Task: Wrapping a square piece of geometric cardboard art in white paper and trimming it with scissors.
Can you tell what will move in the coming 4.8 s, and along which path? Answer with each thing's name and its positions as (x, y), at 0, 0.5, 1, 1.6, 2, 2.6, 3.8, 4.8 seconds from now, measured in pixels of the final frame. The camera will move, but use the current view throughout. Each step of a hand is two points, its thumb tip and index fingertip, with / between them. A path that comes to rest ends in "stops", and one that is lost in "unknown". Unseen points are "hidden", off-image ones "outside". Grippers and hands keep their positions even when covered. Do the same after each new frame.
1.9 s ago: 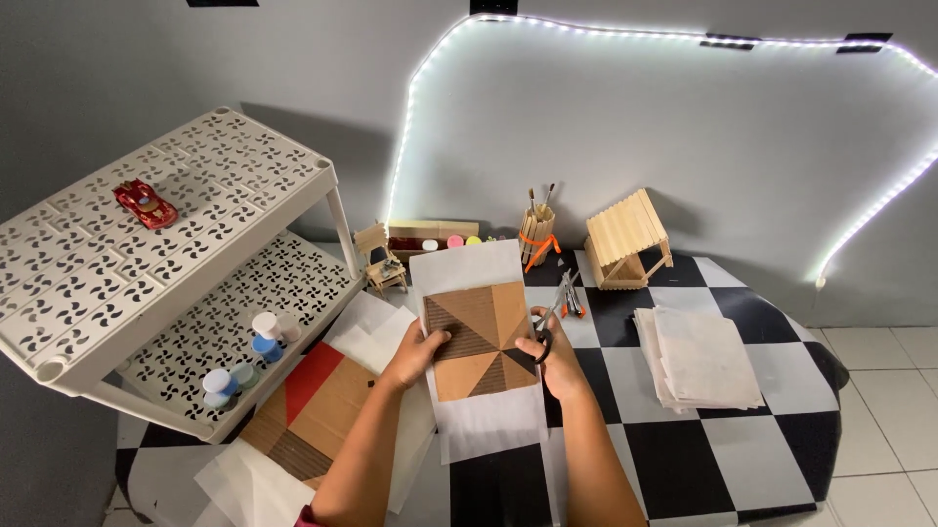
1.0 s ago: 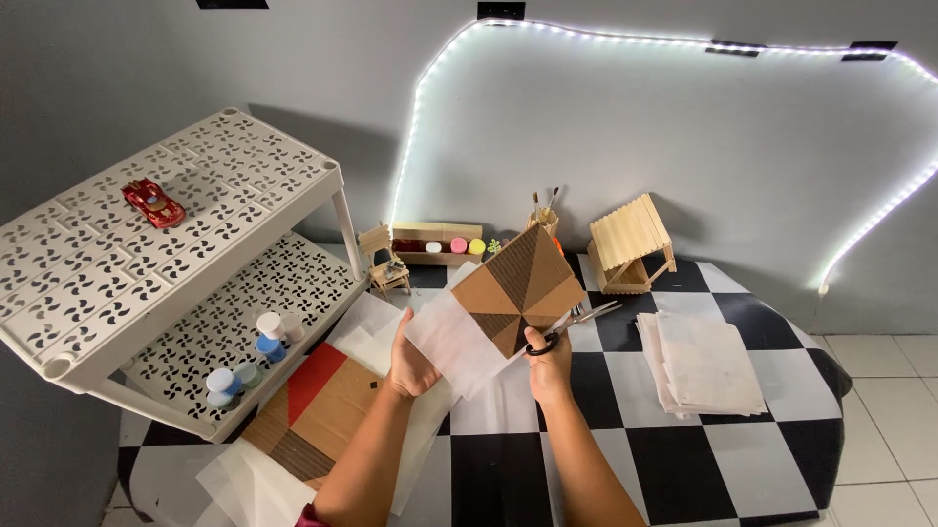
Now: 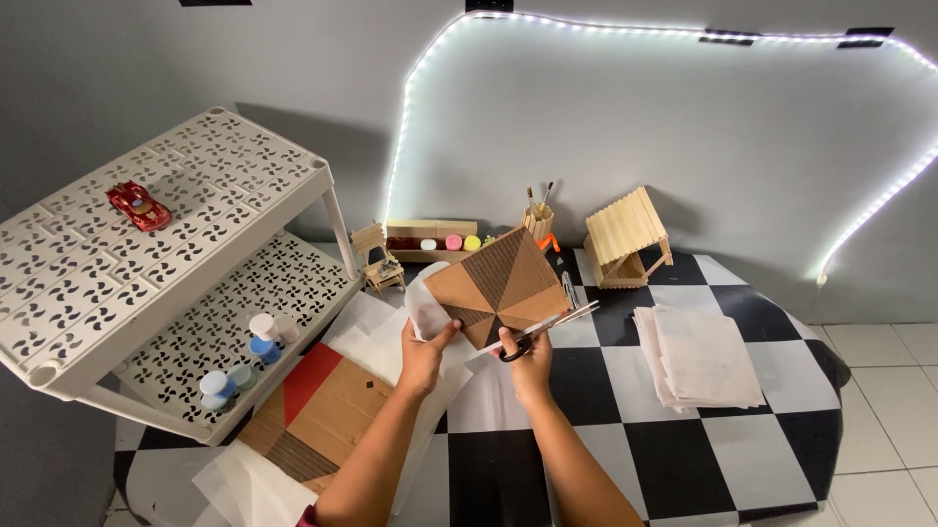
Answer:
small square geometric cardboard art: (498, 288) (429, 254) (437, 255) (442, 257) (437, 256) (479, 281) (491, 294) (403, 268)
white wrapping paper sheet: (432, 307) (401, 317) (403, 319) (405, 322) (402, 318) (419, 314) (436, 301) (330, 295)
black-handled scissors: (536, 332) (501, 353) (497, 366) (498, 369) (501, 361) (569, 323) (568, 328) (490, 357)
left hand: (465, 323)/(446, 311) (411, 298)/(387, 293) (418, 299)/(394, 295) (422, 299)/(397, 295) (418, 298)/(395, 296) (446, 315)/(424, 302) (396, 312)/(435, 323) (427, 304)/(409, 294)
right hand: (500, 328)/(515, 323) (497, 381)/(494, 367) (492, 396)/(485, 372) (495, 399)/(486, 375) (506, 385)/(499, 383) (546, 313)/(553, 314) (525, 324)/(549, 312) (485, 374)/(478, 378)

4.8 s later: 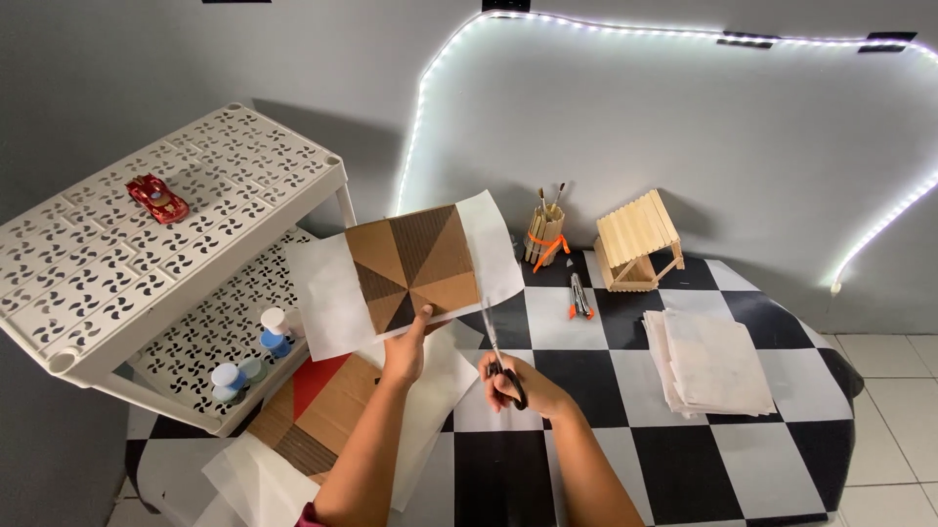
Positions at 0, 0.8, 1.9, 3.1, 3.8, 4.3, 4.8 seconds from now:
small square geometric cardboard art: (413, 268) (404, 259) (404, 266) (493, 312) (507, 292) (438, 257) (439, 259)
white wrapping paper sheet: (340, 293) (323, 287) (319, 279) (451, 373) (463, 350) (415, 328) (413, 332)
black-handled scissors: (498, 360) (492, 356) (515, 346) (562, 322) (562, 331) (511, 350) (501, 389)
left hand: (436, 305)/(418, 294) (422, 310)/(414, 294) (405, 308)/(412, 308) (397, 305)/(450, 321) (478, 349)/(466, 316) (426, 310)/(407, 293) (414, 310)/(406, 296)
right hand: (493, 377)/(486, 381) (493, 366)/(490, 388) (529, 354)/(505, 375) (517, 332)/(531, 306) (523, 324)/(546, 308) (489, 370)/(493, 363) (496, 405)/(506, 412)

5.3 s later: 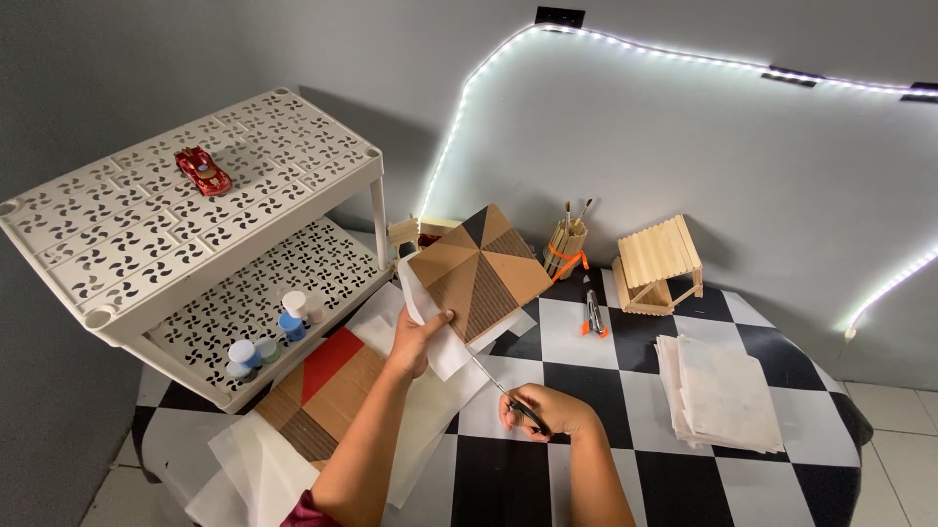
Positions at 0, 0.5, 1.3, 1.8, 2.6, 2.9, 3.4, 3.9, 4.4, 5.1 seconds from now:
small square geometric cardboard art: (479, 272) (478, 271) (474, 275) (486, 285) (492, 293) (492, 292) (497, 299) (513, 396) (495, 368) (511, 361)
white wrapping paper sheet: (438, 334) (439, 334) (434, 337) (424, 311) (429, 315) (429, 314) (433, 315) (449, 351) (431, 333) (445, 354)
black-handled scissors: (509, 397) (509, 396) (574, 339) (583, 337) (578, 337) (582, 335) (595, 319) stops
left hand: (447, 318)/(438, 301) (447, 317)/(438, 299) (448, 319)/(430, 291) (442, 324)/(433, 303) (446, 328)/(439, 304) (447, 327)/(440, 303) (451, 332)/(445, 307) (464, 387)/(468, 354) (451, 364)/(447, 346) (459, 367)/(466, 337)
right hand: (508, 430)/(511, 425) (513, 424)/(510, 422) (573, 363)/(601, 348) (565, 358)/(588, 347) (576, 357)/(584, 356) (565, 375)/(567, 363) (579, 345)/(585, 334) (533, 343)/(527, 327) (529, 378)/(528, 341) (557, 368)/(565, 348)

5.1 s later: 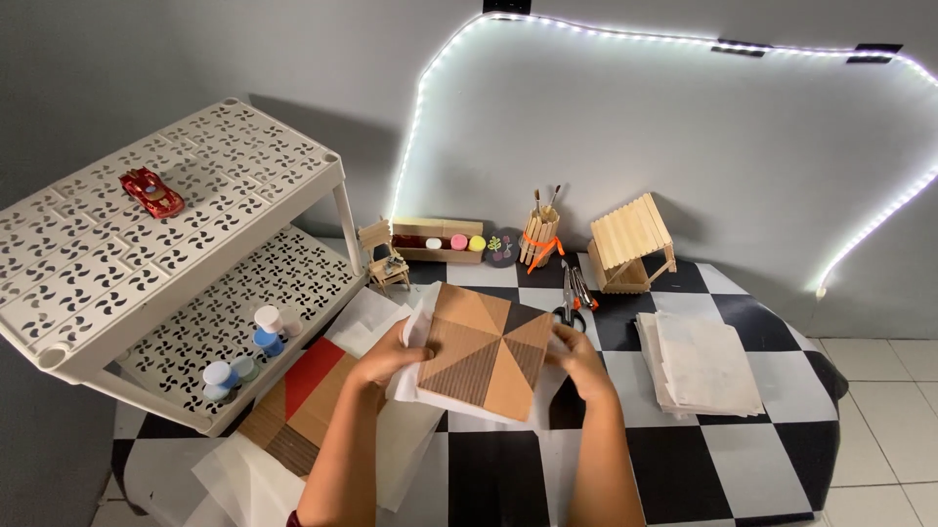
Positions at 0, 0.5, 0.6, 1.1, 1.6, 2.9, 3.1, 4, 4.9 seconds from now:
white wrapping paper sheet: (419, 351) (534, 355) (533, 355) (412, 340) (411, 340) (412, 337) (411, 337) (450, 343) (450, 346)
left hand: (433, 363)/(438, 332) (427, 340)/(422, 308) (425, 337)/(419, 309) (400, 328)/(396, 314) (398, 323)/(395, 317) (397, 318)/(392, 326) (398, 319)/(395, 326) (451, 337)/(452, 339) (437, 346)/(449, 327)
right hand: (532, 353)/(538, 333) (567, 325)/(577, 310) (558, 326)/(558, 317) (503, 348)/(511, 321) (502, 349)/(507, 326) stops

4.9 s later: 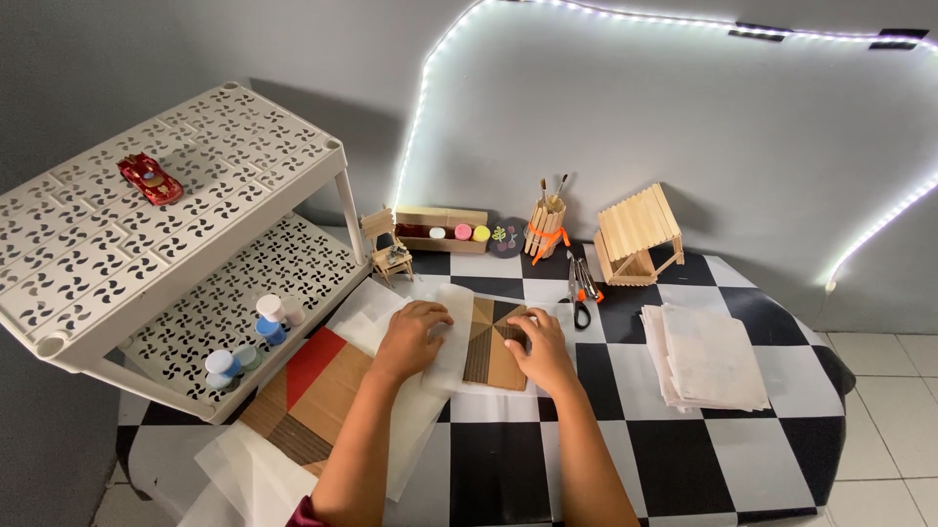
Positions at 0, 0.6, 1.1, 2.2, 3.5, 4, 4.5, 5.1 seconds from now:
white wrapping paper sheet: (453, 341) (457, 340) (461, 339) (492, 353) stops
left hand: (440, 341)/(452, 322) (450, 344)/(453, 317) (450, 348)/(452, 315) (449, 351)/(455, 315) (451, 351)/(457, 316) (453, 351)/(451, 313) (461, 354)/(451, 312) (460, 346)/(448, 320)
right hand: (506, 343)/(508, 323) (507, 344)/(508, 323) (563, 318)/(573, 312) (500, 334)/(503, 336) (492, 337)/(490, 319) (495, 335)/(527, 324) (493, 334)/(526, 325) (520, 341)/(514, 332)

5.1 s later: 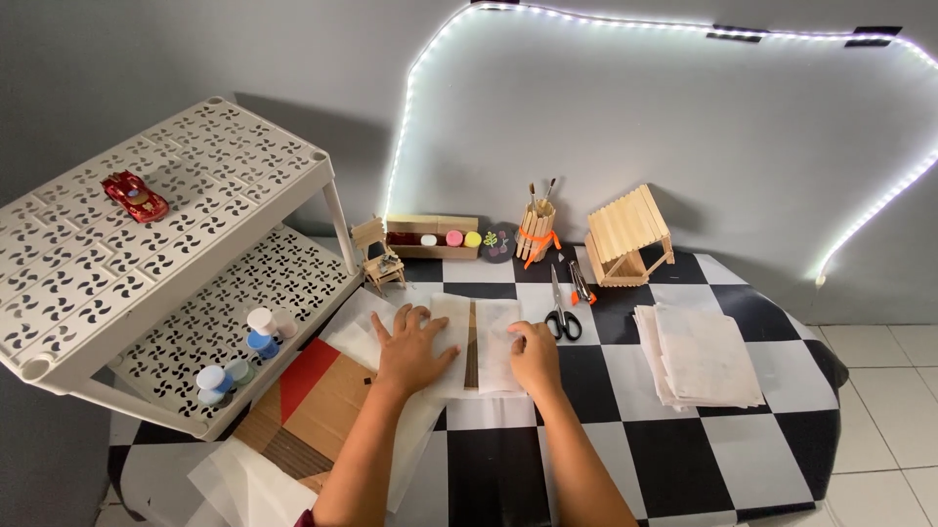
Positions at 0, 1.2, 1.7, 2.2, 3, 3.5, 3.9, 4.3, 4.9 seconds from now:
small square geometric cardboard art: (473, 346) (481, 361) (492, 361) (492, 363) (503, 402) stops
white wrapping paper sheet: (488, 348) (492, 365) (476, 368) (467, 375) (480, 398) (481, 401) (483, 401) (481, 399) (480, 393)
left hand: (456, 350)/(444, 325) (463, 361)/(455, 301) (472, 361)/(459, 301) (448, 322)/(449, 303) (471, 338)/(468, 341) (474, 343)/(471, 342) (472, 346)/(472, 340) (468, 336)/(467, 334) (467, 336)/(461, 335)
right hand: (517, 343)/(510, 334) (516, 363)/(524, 302) (500, 338)/(487, 319) (475, 353)/(463, 342) (489, 337)/(482, 324) (489, 340)/(480, 341) (492, 339)/(480, 348) (488, 342)/(473, 343) (493, 339)/(475, 335)

